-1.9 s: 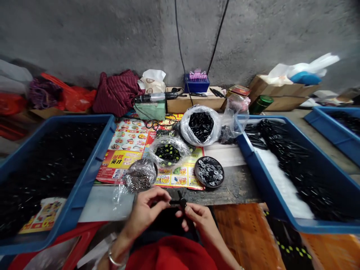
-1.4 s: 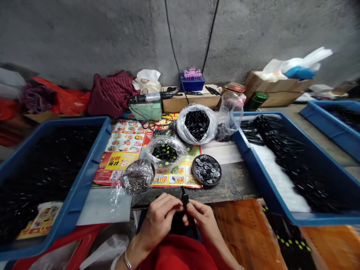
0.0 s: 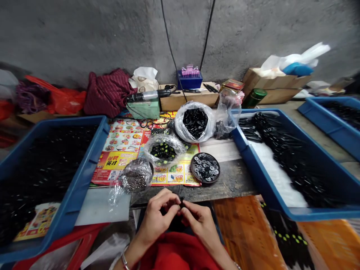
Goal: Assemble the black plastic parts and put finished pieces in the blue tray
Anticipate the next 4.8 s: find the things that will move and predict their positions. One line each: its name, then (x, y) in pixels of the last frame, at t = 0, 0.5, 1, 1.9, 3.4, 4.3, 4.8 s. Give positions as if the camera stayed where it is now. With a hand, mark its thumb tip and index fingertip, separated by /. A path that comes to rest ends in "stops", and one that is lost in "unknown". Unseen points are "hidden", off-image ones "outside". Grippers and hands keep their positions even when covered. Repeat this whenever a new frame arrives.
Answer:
black plastic handle assembly: (182, 202) (179, 205) (179, 210) (180, 211) (184, 224) (182, 221) (176, 210)
left hand: (177, 205)/(179, 205) (181, 211)/(178, 200) (182, 213)/(178, 204) (183, 215)/(180, 207) (179, 226)/(188, 219) (180, 222)/(188, 218) (176, 213)/(179, 210)
right hand: (181, 208)/(176, 212) (181, 211)/(176, 221) (181, 213)/(178, 225) (181, 215)/(178, 228) (186, 225)/(185, 238) (182, 222)/(182, 233) (180, 215)/(176, 222)

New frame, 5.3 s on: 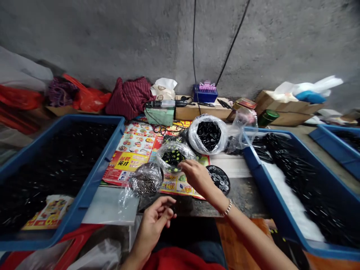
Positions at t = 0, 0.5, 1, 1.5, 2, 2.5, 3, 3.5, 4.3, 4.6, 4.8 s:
black plastic handle assembly: (167, 210) (174, 208) (174, 200) (189, 204) (190, 202) (192, 206) (196, 211) stops
black cap with green dot: hidden (178, 160) (189, 166) hidden hidden hidden (199, 212) stops
left hand: (174, 208)/(174, 204) (177, 215)/(173, 206) (177, 205)/(172, 199) (191, 208)/(190, 201) (190, 207)/(189, 201) (190, 209)/(191, 205) (194, 213)/(193, 208) (196, 216)/(197, 212) (196, 216)/(198, 215) stops
right hand: (184, 170)/(178, 169) (178, 163)/(175, 164) (190, 169)/(187, 169) (177, 228)/(175, 241) (179, 227)/(175, 234) (181, 237)/(176, 240) (201, 215)/(197, 207) (199, 216)/(196, 208) (203, 212)/(198, 211) (202, 214)/(200, 214) (201, 215)/(200, 216)

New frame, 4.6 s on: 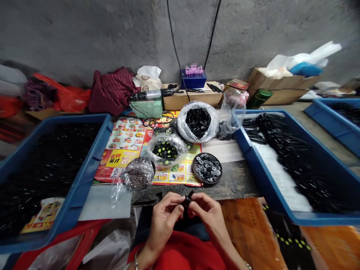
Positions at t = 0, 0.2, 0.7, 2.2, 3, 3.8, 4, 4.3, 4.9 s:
left hand: (185, 205)/(186, 203) (185, 205)/(186, 203) (186, 205)/(188, 203) (186, 205)/(186, 201) (190, 205)/(188, 202) stops
right hand: (189, 202)/(190, 201) (189, 202)/(190, 204) (192, 200)/(191, 201) (190, 200)/(188, 203) (191, 201)/(190, 196) (191, 203)/(195, 212) (191, 206)/(195, 210) (192, 202)/(198, 219) (192, 202)/(191, 202)

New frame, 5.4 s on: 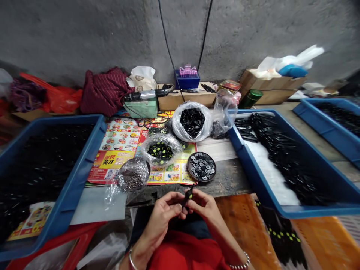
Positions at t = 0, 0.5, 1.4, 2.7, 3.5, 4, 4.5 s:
black plastic handle assembly: (187, 199) (192, 199) (187, 202) (193, 213) (191, 204) stops
black cap with green dot: (190, 196) (195, 195) (188, 198) (194, 204) (193, 195) (191, 196) (193, 199)
left hand: (185, 206)/(184, 199) (184, 210)/(185, 204) (179, 213)/(180, 207) (186, 223)/(180, 207) (192, 217)/(181, 206) (186, 215)/(182, 207) (186, 216)/(181, 209)
right hand: (188, 202)/(186, 195) (189, 199)/(188, 195) (183, 206)/(182, 208) (195, 208)/(187, 201) (194, 199)/(187, 191) (186, 208)/(184, 209) (188, 209)/(185, 211)

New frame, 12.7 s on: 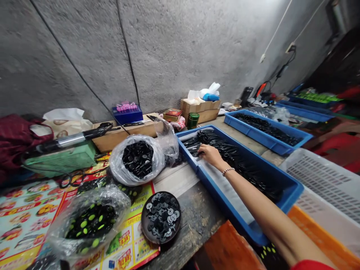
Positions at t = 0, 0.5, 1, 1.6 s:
slim black plastic strip: (198, 154) (195, 172) outside outside
right hand: (202, 155)/(198, 154) (197, 177)/(189, 174) outside outside

